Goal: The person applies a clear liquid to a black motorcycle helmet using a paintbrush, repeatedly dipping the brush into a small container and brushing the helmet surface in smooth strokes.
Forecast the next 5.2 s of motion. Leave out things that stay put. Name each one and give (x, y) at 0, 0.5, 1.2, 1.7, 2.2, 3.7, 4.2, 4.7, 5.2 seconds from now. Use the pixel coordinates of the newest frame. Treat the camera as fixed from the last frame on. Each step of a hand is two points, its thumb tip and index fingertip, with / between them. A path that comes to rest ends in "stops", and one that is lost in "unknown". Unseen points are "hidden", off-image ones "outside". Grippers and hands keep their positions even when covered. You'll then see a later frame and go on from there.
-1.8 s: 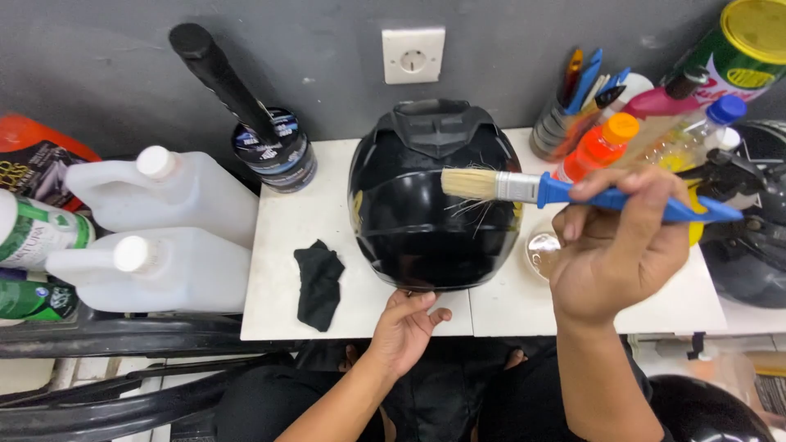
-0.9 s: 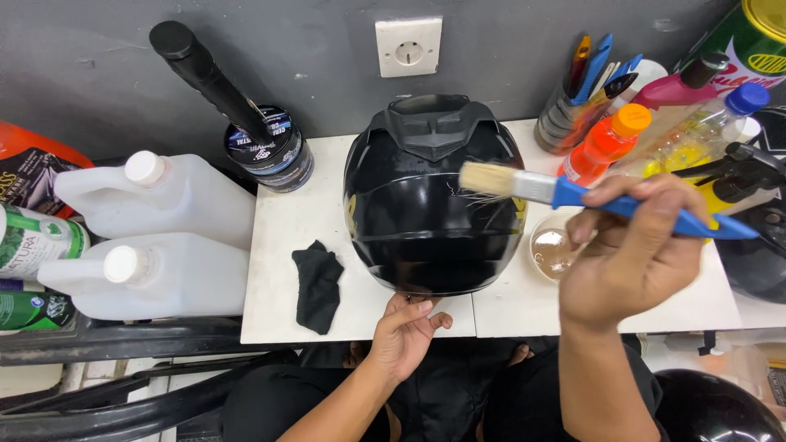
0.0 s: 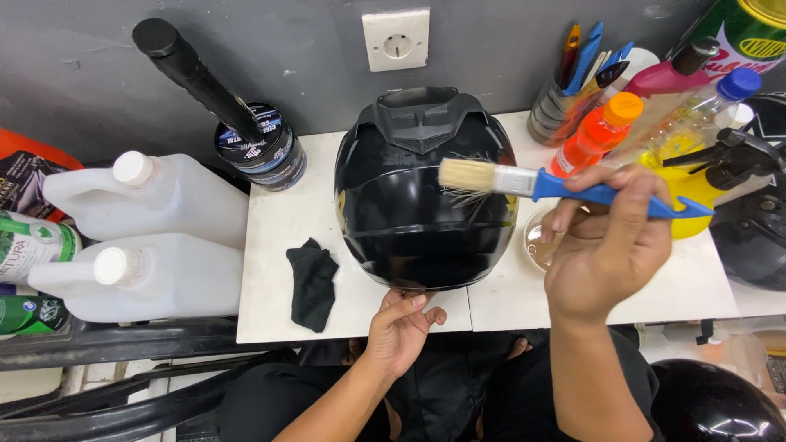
paintbrush with blue handle: (561, 189) (562, 198) (516, 217) (533, 211) (542, 225) (524, 216) (540, 218) (554, 205) (549, 203)
right hand: (643, 186)/(613, 194) (643, 187)/(613, 195) (573, 232)/(549, 236) (584, 239)/(558, 239) (612, 235)/(584, 239) (595, 223)/(567, 229) (615, 214)/(584, 224) (632, 206)/(600, 212) (623, 206)/(594, 213)

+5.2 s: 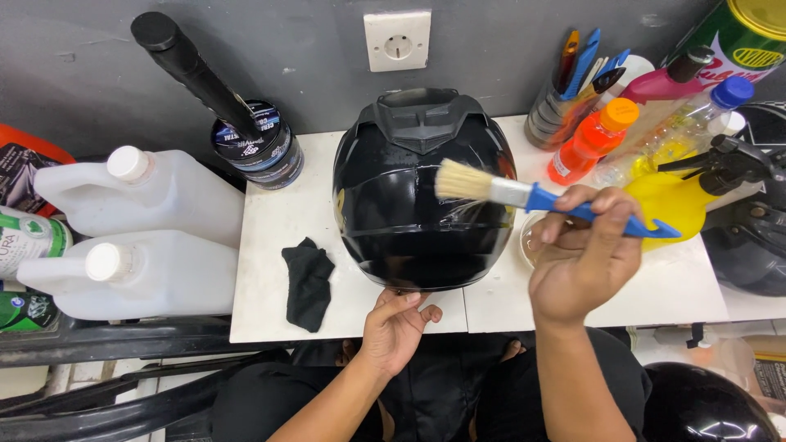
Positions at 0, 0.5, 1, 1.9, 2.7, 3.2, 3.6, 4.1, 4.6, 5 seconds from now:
paintbrush with blue handle: (550, 204) (545, 225) (570, 234) (598, 224) (537, 262) (546, 267) (525, 277) (530, 272) stops
left hand: (420, 297)/(405, 303) (421, 296)/(403, 307) (420, 296)/(407, 299) (419, 295)/(393, 315) (420, 296)/(401, 306) (419, 295)/(400, 307) (420, 296)/(407, 299) (420, 296)/(407, 299) (419, 297)/(400, 309) (420, 297)/(404, 303)
right hand: (623, 207)/(594, 214) (615, 258)/(585, 254) (652, 247)/(615, 248) (681, 239)/(640, 241) (566, 313)/(541, 313) (582, 318)/(562, 338) (542, 325)/(518, 317) (551, 321)/(527, 317) (549, 299)/(523, 309) (550, 298)/(524, 308)

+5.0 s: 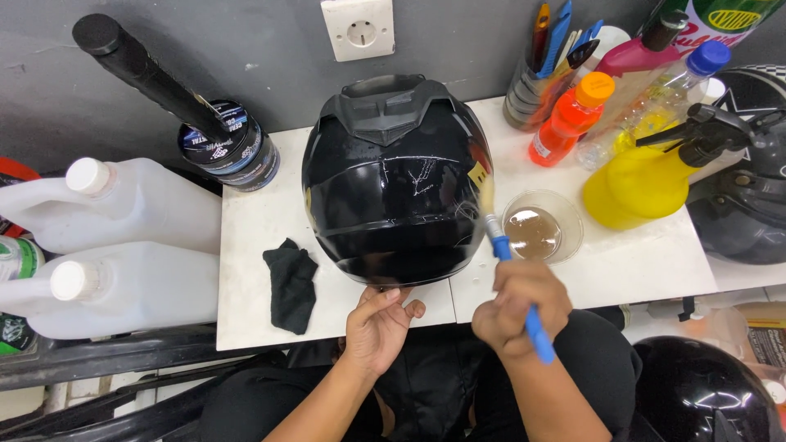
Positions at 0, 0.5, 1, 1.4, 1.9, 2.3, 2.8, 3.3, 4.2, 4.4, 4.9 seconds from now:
paintbrush with blue handle: (506, 257) (511, 251) (518, 234) (514, 239) (530, 233) (533, 237) (527, 257) (487, 279) (454, 224) (469, 210) (474, 178)
right hand: (524, 290)/(502, 301) (530, 273)/(508, 286) (539, 251)/(516, 260) (532, 252)/(508, 262) (560, 237)/(538, 251) (564, 250)/(542, 258) (557, 263)/(536, 275) (524, 347)/(494, 331) (519, 212)/(476, 219) (540, 192)/(501, 210) (541, 169)/(507, 182)

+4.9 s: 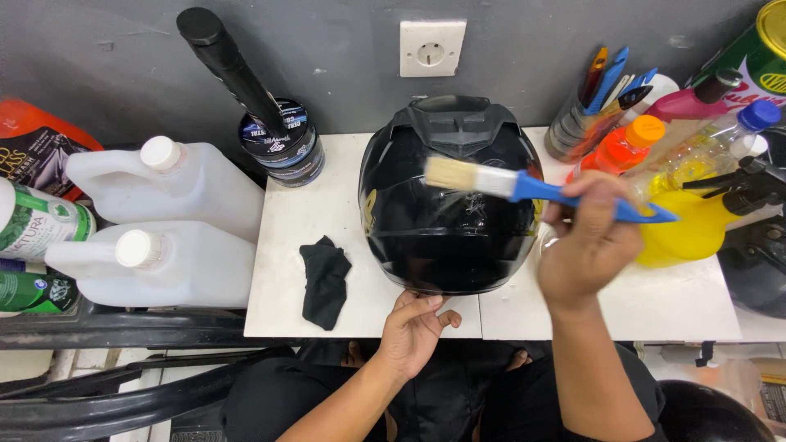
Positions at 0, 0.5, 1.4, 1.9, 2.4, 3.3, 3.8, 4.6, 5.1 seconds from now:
paintbrush with blue handle: (538, 189) (514, 200) (478, 214) (466, 232) (479, 230) (434, 224) (410, 218) (376, 229) (385, 230)
left hand: (441, 300)/(426, 304) (443, 299)/(424, 312) (444, 299)/(426, 309) (443, 298)/(429, 301) (444, 298)/(428, 304) (447, 287)/(450, 266) (450, 284)/(451, 266) (445, 288)/(429, 293) (451, 281)/(450, 267)
right hand: (608, 187)/(569, 197) (572, 194)/(541, 206) (520, 210)/(495, 215) (501, 226)/(480, 235) (522, 224)/(502, 236) (458, 226)/(444, 234) (431, 220)/(419, 227) (385, 224)/(379, 229) (396, 232)/(391, 236)

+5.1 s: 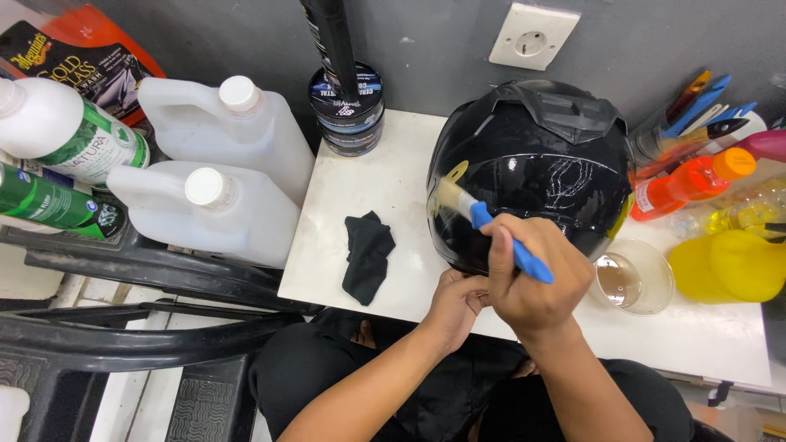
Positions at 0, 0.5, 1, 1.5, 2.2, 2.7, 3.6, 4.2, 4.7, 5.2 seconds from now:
paintbrush with blue handle: (485, 221) (457, 226) (427, 261) (427, 261) (419, 258) (413, 263) (421, 249) (414, 260) (433, 258) (506, 240)
left hand: (500, 283)/(501, 269) (463, 272)/(467, 279) (451, 266)/(469, 281) (435, 267)/(474, 281) (437, 265)/(463, 270) (421, 273)/(458, 282) (427, 271)/(463, 287) (429, 260)/(457, 282) (486, 268)/(490, 265) (492, 279)/(491, 264)
right hand: (502, 225)/(487, 228) (454, 249)/(458, 236) (426, 283)/(429, 269) (429, 276)/(427, 267) (412, 273)/(409, 262) (423, 274)/(409, 258) (415, 276)/(424, 262) (401, 283)/(412, 268) (423, 276)/(434, 267) (530, 242)/(510, 253)

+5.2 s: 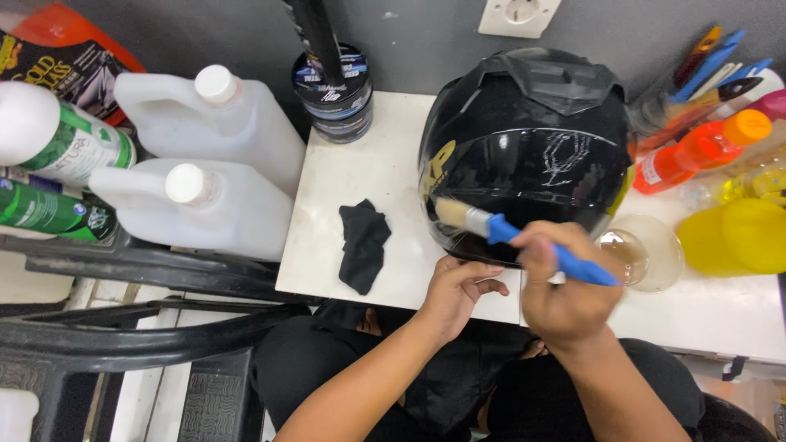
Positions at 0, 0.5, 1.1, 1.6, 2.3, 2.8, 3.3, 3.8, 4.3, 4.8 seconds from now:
paintbrush with blue handle: (510, 232) (578, 231) (589, 232) (559, 239) (601, 251) (592, 255) (592, 250) (548, 257) (523, 260) (483, 254)
left hand: (498, 270)/(497, 255) (491, 271)/(490, 259) (482, 271)/(482, 260) (484, 272)/(485, 261) (481, 275)/(483, 261) (480, 275)/(481, 263) (475, 274)/(477, 262) (478, 276)/(481, 261) (485, 274)/(489, 259) (486, 273)/(493, 257)
right hand: (536, 234)/(515, 246) (642, 228)/(593, 243) (653, 230)/(604, 244) (608, 226)/(570, 249) (670, 241)/(612, 262) (652, 241)/(600, 264) (662, 244)/(610, 254) (596, 260)/(561, 273) (557, 269)/(532, 273) (495, 273)/(485, 272)

